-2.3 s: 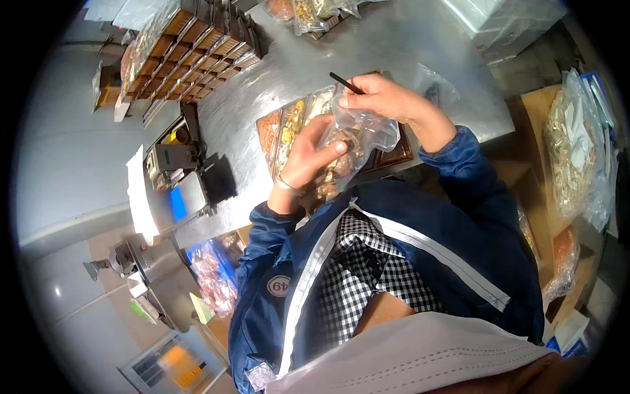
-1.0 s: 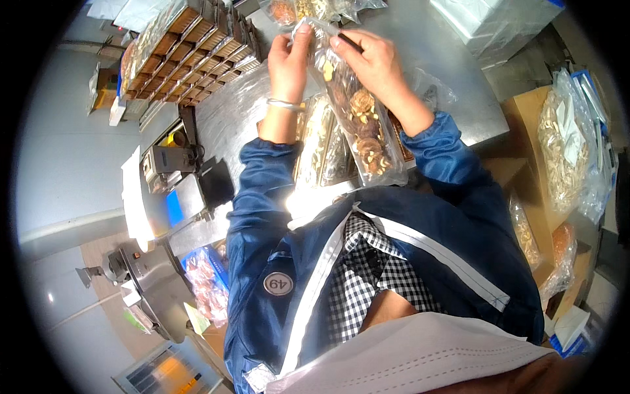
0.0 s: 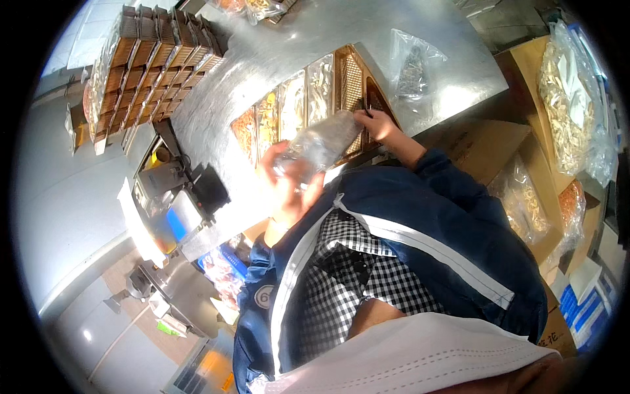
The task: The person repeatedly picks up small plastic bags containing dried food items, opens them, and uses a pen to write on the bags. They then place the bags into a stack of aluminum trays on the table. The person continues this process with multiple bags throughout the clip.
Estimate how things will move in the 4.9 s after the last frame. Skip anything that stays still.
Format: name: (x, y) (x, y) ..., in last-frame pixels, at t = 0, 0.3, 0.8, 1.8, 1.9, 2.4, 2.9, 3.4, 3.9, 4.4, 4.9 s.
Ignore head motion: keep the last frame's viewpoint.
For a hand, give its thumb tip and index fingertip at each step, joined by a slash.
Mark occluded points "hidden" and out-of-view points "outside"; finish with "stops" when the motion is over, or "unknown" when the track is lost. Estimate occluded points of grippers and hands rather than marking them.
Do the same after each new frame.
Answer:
clear bag of dried brown mushrooms: (320, 143) (325, 131) (340, 106) (352, 107) (352, 107) (348, 115) (343, 122) (333, 123) (327, 121) (320, 123) (316, 123)
black pen: (367, 113) (372, 99) (372, 132) (374, 75) (372, 78) (370, 77) (362, 79) (350, 80) (339, 77) (329, 82) (328, 90)
left hand: (324, 172)/(301, 164) (325, 120)/(307, 112) (341, 54)/(328, 49) (364, 76)/(361, 70) (364, 76)/(359, 71) (361, 78)/(358, 74) (350, 86)/(354, 81) (342, 88)/(343, 81) (328, 79)/(326, 75) (326, 95)/(308, 76) (324, 97)/(308, 76)
right hand: (353, 114)/(354, 118) (361, 104)/(359, 103) (361, 143)/(357, 144) (369, 77)/(375, 71) (365, 81)/(371, 74) (359, 83)/(364, 77) (355, 86)/(357, 85) (346, 88)/(347, 84) (338, 85)/(338, 84) (325, 85)/(329, 83) (330, 92)/(332, 83)

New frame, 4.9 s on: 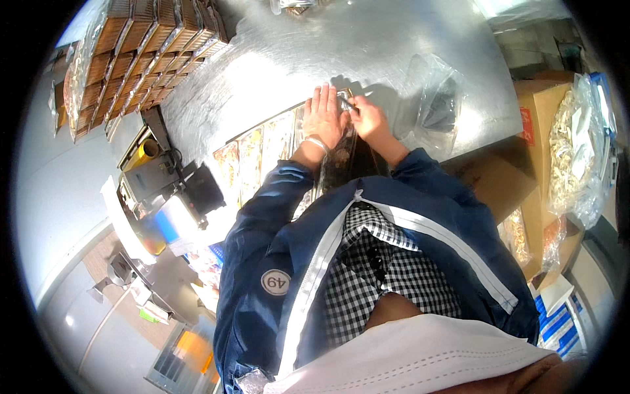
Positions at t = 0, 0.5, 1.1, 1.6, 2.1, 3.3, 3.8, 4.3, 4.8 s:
clear bag of dried brown mushrooms: (340, 150) (342, 148) (327, 125) (319, 149) stops
black pen: (350, 105) (364, 92) (348, 81) (334, 81) (319, 181) (313, 152) (317, 148) (317, 145) (314, 166)
left hand: (346, 113)/(332, 87) (350, 119)/(340, 93) (353, 157)/(348, 132) (331, 183)/(311, 167) (309, 221)/(297, 214) (329, 247)/(327, 243) (334, 250)/(334, 246) (305, 252)/(302, 247) (281, 238)/(278, 233)
right hand: (353, 109)/(357, 99) (353, 101)/(356, 98) (345, 92)/(352, 80) (336, 92)/(338, 79) (324, 194)/(324, 182) (319, 155)/(322, 147) (321, 150)/(321, 141) (325, 150)/(323, 139) (320, 168)/(324, 162)

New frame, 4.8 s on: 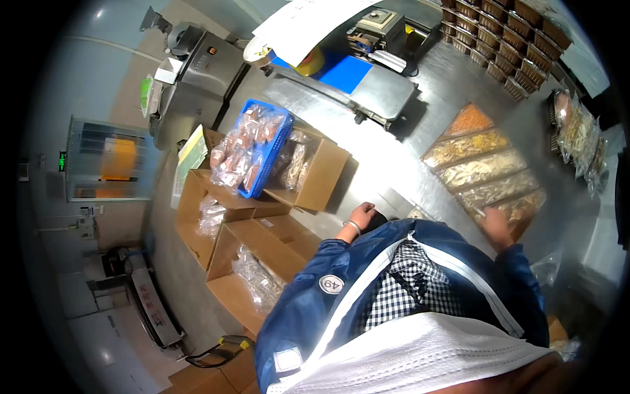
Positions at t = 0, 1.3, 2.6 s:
left hand: (376, 209)/(374, 203) (358, 142)/(359, 140) (341, 149)/(346, 120)
right hand: (483, 217)/(486, 217) (479, 240)/(484, 236) (479, 233)/(483, 233)

